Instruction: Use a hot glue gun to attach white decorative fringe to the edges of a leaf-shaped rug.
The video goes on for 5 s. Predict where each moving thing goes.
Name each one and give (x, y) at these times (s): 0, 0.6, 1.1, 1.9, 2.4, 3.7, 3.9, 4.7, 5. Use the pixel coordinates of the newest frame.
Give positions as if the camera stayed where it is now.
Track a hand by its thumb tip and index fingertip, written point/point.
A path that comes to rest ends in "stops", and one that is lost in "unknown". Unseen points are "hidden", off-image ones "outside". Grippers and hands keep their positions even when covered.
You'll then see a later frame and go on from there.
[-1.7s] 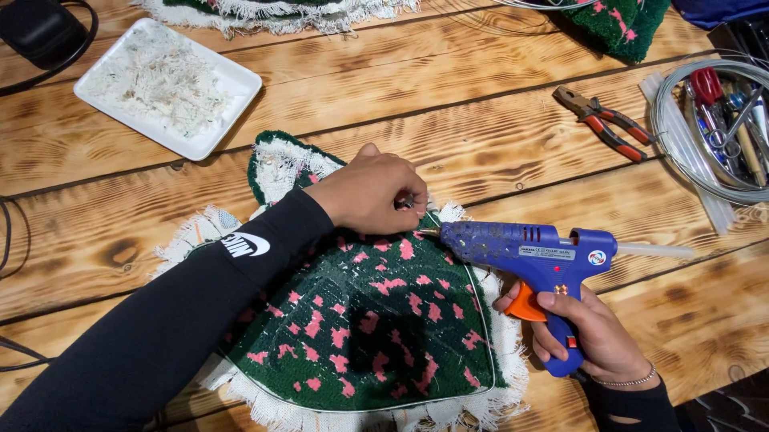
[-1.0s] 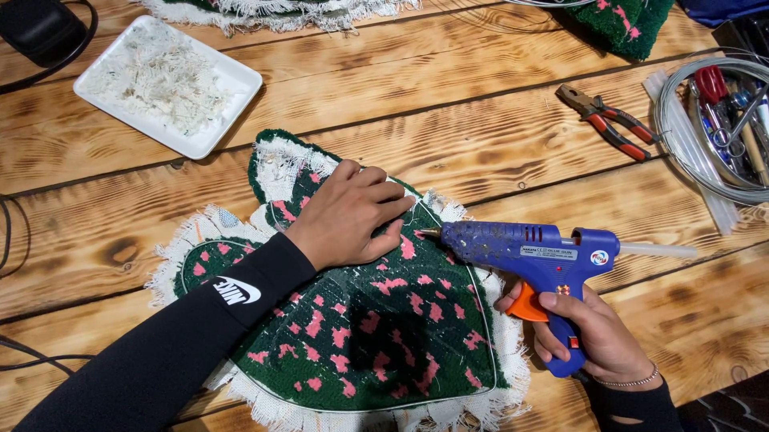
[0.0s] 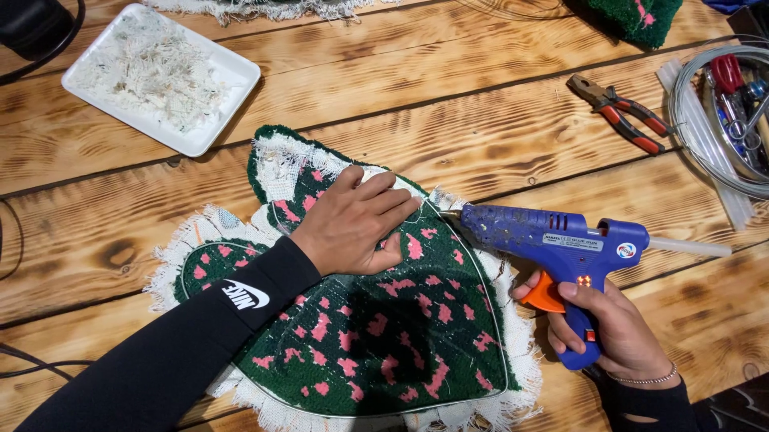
blue hot glue gun: (567, 247) (578, 238) (580, 236) (574, 235) (576, 235) (572, 234) stops
left hand: (394, 238)/(412, 196) (393, 241)/(410, 197) (391, 241)/(411, 198) (396, 242)/(410, 197) (399, 242)/(407, 195) (391, 240)/(398, 192) (388, 239)/(397, 194) (386, 235)/(391, 193) (387, 233)/(387, 195)
right hand: (564, 283)/(535, 284) (575, 276)/(546, 271) stops

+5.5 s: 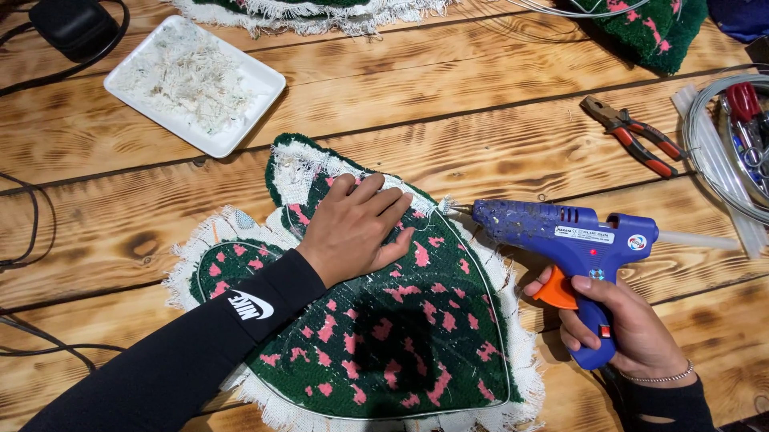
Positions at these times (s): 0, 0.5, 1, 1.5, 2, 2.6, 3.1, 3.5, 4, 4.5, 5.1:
blue hot glue gun: (579, 240) (568, 232) (563, 213) (560, 207) (567, 216) (569, 224) (572, 224) (571, 223) (576, 223) stops
left hand: (411, 232)/(403, 196) (409, 228)/(404, 196) (409, 226)/(402, 193) (407, 224)/(403, 190) (401, 223)/(396, 193) stops
right hand: (578, 277)/(546, 278) (572, 272)/(540, 275) (573, 250)/(535, 253) (572, 241)/(531, 247) (578, 255)/(538, 258) (576, 263)/(539, 267) (580, 264)/(543, 266) (581, 263)/(541, 265) (584, 261)/(546, 264) stops

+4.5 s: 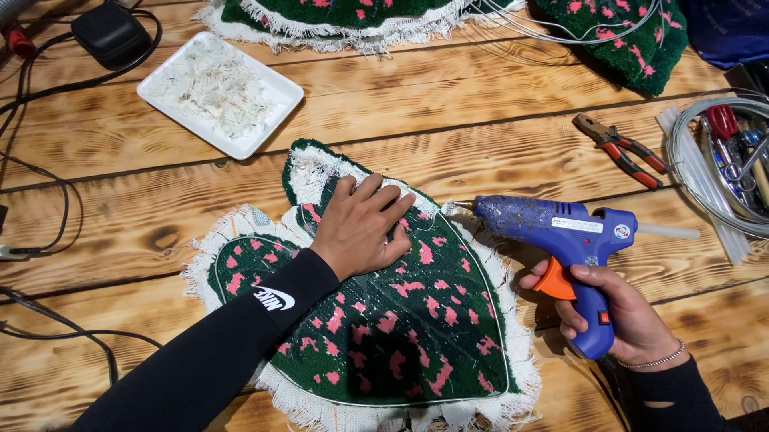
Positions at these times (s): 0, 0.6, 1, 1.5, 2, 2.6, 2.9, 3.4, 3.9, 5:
blue hot glue gun: (572, 230) (572, 232) (573, 229) (575, 230) (565, 237) (560, 234) (560, 235) (552, 240) (548, 246) (552, 252)
left hand: (400, 230)/(406, 196) (404, 229)/(412, 198) (405, 231)/(410, 201) (403, 234)/(408, 203) (406, 232)/(416, 204) (414, 238)/(429, 213) stops
right hand: (578, 269)/(542, 269) (579, 268)/(542, 269) (581, 267)/(544, 268) (581, 268)/(545, 270) (570, 272)/(538, 274) (563, 269)/(533, 271) (561, 270)/(533, 270) (551, 276)/(532, 280) (546, 286)/(537, 291) (552, 291)/(545, 296)

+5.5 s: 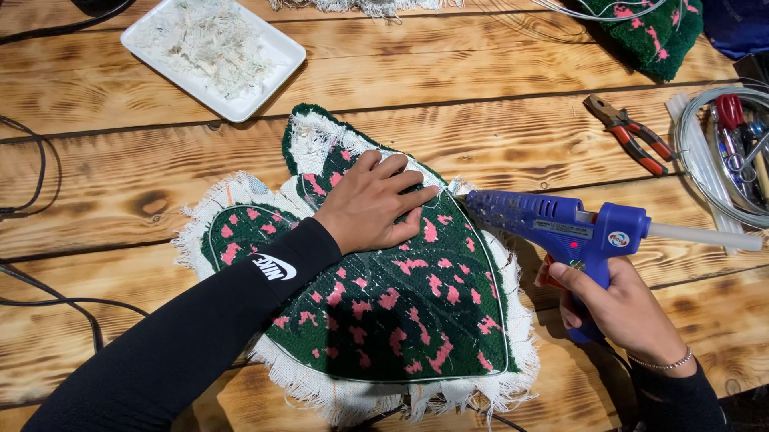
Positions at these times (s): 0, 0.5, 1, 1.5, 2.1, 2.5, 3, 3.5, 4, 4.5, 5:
blue hot glue gun: (559, 232) (559, 232) (560, 234) (568, 233) (567, 235) (556, 240) (554, 246) (565, 246) (574, 242) stops
left hand: (417, 210)/(431, 190) (419, 212)/(429, 191) (426, 186)/(435, 169) (460, 176)/(462, 167) (467, 182)/(458, 183) (465, 182)/(457, 181) (466, 183)/(457, 182) (459, 186)/(453, 184) (459, 191)/(451, 190) (446, 199)/(454, 196) (448, 214)/(448, 205)
right hand: (557, 269)/(548, 274) (557, 271)/(549, 282) (557, 272)/(551, 282) (566, 273)/(557, 280) (564, 273)/(555, 285) (550, 279)/(568, 308) (546, 284)/(566, 308) (554, 282)/(550, 287) (568, 281)/(552, 281) stops

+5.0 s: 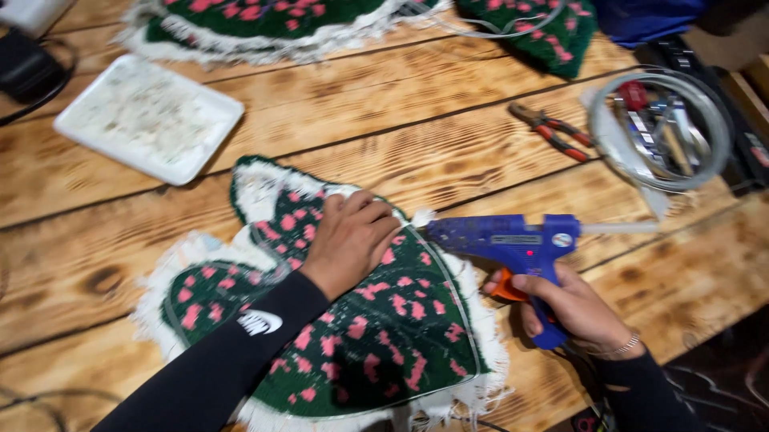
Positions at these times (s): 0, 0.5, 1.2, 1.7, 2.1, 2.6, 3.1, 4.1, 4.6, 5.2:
blue hot glue gun: (514, 244) (515, 242) (517, 242) (523, 242) (525, 243) stops
left hand: (397, 234)/(396, 226) (408, 239)/(409, 223) (405, 239)/(409, 221) (410, 244)/(410, 228) (409, 246)/(409, 225) (407, 245)/(408, 220) (402, 244)/(399, 229) (397, 248)/(392, 234) (395, 251)/(393, 232) (394, 256)/(396, 239)
right hand: (519, 279)/(501, 280) (522, 274)/(503, 279) (527, 275)/(503, 267) (532, 276)/(513, 283) stops

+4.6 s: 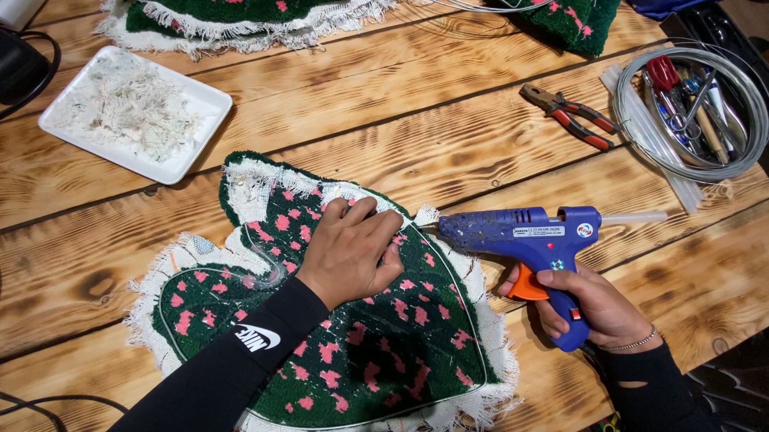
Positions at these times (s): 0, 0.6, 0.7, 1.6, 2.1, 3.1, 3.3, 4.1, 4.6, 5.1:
blue hot glue gun: (535, 238) (534, 237) (532, 238) (538, 235) (539, 233) (528, 232) (525, 231) (519, 239) (525, 241) (526, 244)
left hand: (393, 248)/(390, 228) (392, 253)/(393, 236) (393, 254)/(394, 235) (392, 254)/(394, 238) (393, 254)/(394, 237) (407, 244)/(394, 226) stops
right hand: (543, 269)/(512, 281) (539, 270)/(507, 286) (537, 272)/(506, 286) (546, 271)/(517, 275) (545, 269)/(521, 270) (532, 269)/(519, 281) (528, 268)/(527, 277) (522, 276)/(519, 286) (530, 282)/(525, 288) (528, 282)/(529, 292)

